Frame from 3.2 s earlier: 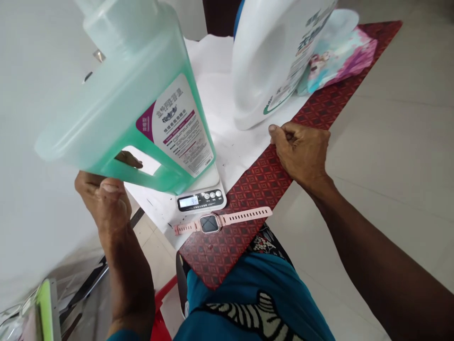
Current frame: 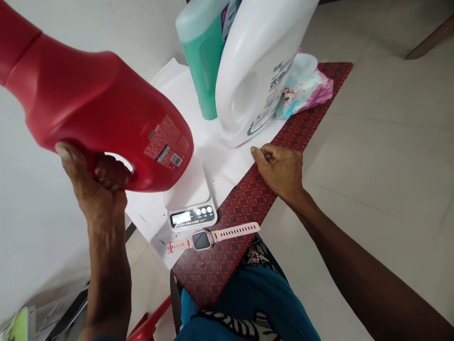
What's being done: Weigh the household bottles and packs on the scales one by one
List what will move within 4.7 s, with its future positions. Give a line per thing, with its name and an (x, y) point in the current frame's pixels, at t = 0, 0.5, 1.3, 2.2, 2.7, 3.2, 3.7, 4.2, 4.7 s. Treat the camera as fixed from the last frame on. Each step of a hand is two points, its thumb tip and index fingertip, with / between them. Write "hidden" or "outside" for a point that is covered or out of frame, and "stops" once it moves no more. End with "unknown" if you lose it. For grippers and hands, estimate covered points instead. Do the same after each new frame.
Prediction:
red detergent bottle: (106, 118) (136, 162) hidden (171, 62) (168, 39) stops
beige conditioner tube: (121, 89) (121, 89) (121, 89) (121, 89) (121, 89) (122, 91) (117, 124) (144, 159) (145, 160)
left hand: (49, 137)/(94, 181) (107, 189)/(116, 214) unknown

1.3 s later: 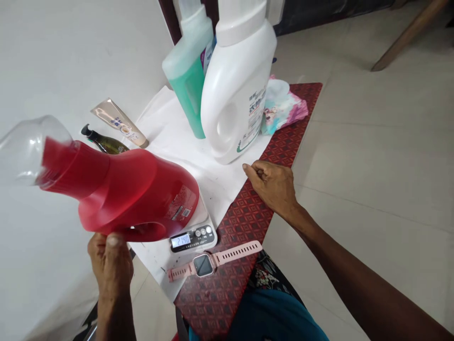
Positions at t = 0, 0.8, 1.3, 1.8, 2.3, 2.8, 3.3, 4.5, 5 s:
red detergent bottle: hidden (160, 99) (155, 82) stops
beige conditioner tube: (119, 123) (119, 123) (119, 123) (119, 121) (112, 159) (138, 189) (139, 187) (174, 117) (174, 117)

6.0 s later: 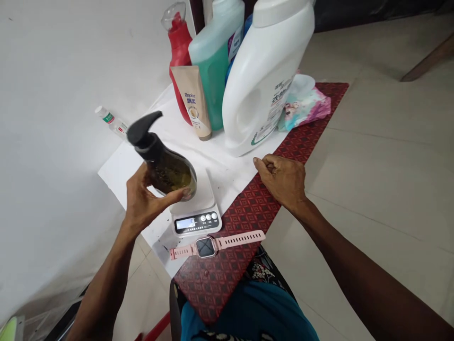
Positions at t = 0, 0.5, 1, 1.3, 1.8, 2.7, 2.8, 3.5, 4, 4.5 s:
dark olive pump bottle: (167, 169) (178, 171) (183, 156) (202, 123) (206, 118) stops
clear bottle with white cap and green label: (115, 123) (115, 123) (115, 123) (115, 123) (115, 123) (125, 133) (126, 134) (174, 169) (174, 169) (227, 154)
left hand: (189, 188)/(168, 173) (190, 202)/(169, 169) (197, 173)/(179, 163) (212, 141)/(197, 130) (193, 134)/(173, 121) unknown
right hand: (255, 159)/(268, 175) (256, 159)/(269, 175) (257, 158)/(269, 174) (258, 157)/(269, 173) (254, 158)/(265, 174) (253, 157)/(265, 173) (254, 158)/(267, 174) (255, 160)/(267, 174) (255, 158)/(270, 176) (272, 147)/(264, 173)

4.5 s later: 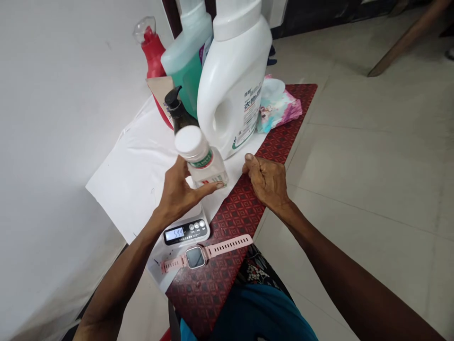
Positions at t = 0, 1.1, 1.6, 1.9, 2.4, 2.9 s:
dark olive pump bottle: (181, 116) (185, 125) (136, 119) (139, 181) (148, 189) (149, 186)
clear bottle with white cap and green label: (204, 163) (221, 150) stops
left hand: (224, 184)/(203, 161) (201, 139)/(182, 131) (164, 145)/(144, 134) (161, 198)/(145, 184) (158, 207)/(137, 180) (176, 206)/(159, 193)
right hand: (247, 153)/(245, 177) (243, 157)/(248, 177) stops

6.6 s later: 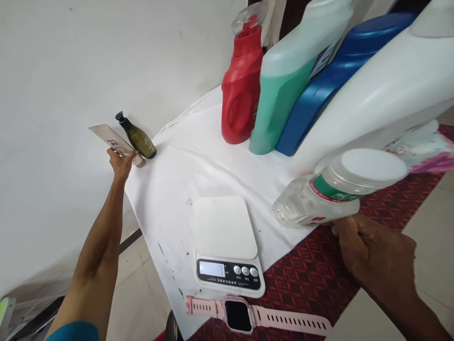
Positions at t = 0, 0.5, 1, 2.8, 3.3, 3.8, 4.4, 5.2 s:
green detergent jug: (287, 81) (287, 81) (287, 81) (287, 81) (287, 81) (287, 81) (287, 81) (295, 64)
red detergent bottle: (241, 85) (241, 85) (247, 79) hidden (203, 196) (186, 138) (164, 113) (153, 108)
left hand: (136, 153)/(117, 149) (154, 144)/(121, 131) (252, 86)/(233, 109) unknown
right hand: (331, 209)/(340, 239) (342, 209)/(339, 235) (352, 208)/(343, 235) unknown

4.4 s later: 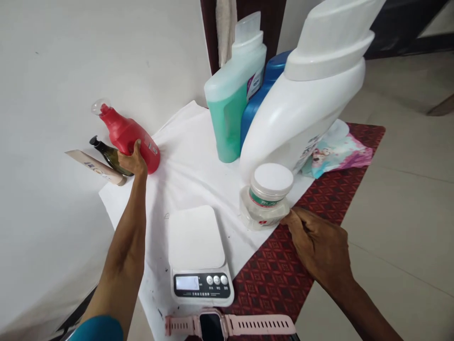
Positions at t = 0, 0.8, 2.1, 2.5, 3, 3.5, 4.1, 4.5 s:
green detergent jug: (234, 95) (232, 93) (122, 237) (143, 234) (134, 244) (56, 236) (88, 182) (105, 172)
red detergent bottle: (130, 139) (117, 137) stops
left hand: (130, 134)/(123, 155) (242, 102)/(230, 122) (108, 256)/(97, 275) (122, 267)/(117, 273) (85, 307)/(118, 256) (65, 225)/(65, 255) (79, 173)/(86, 189) unknown

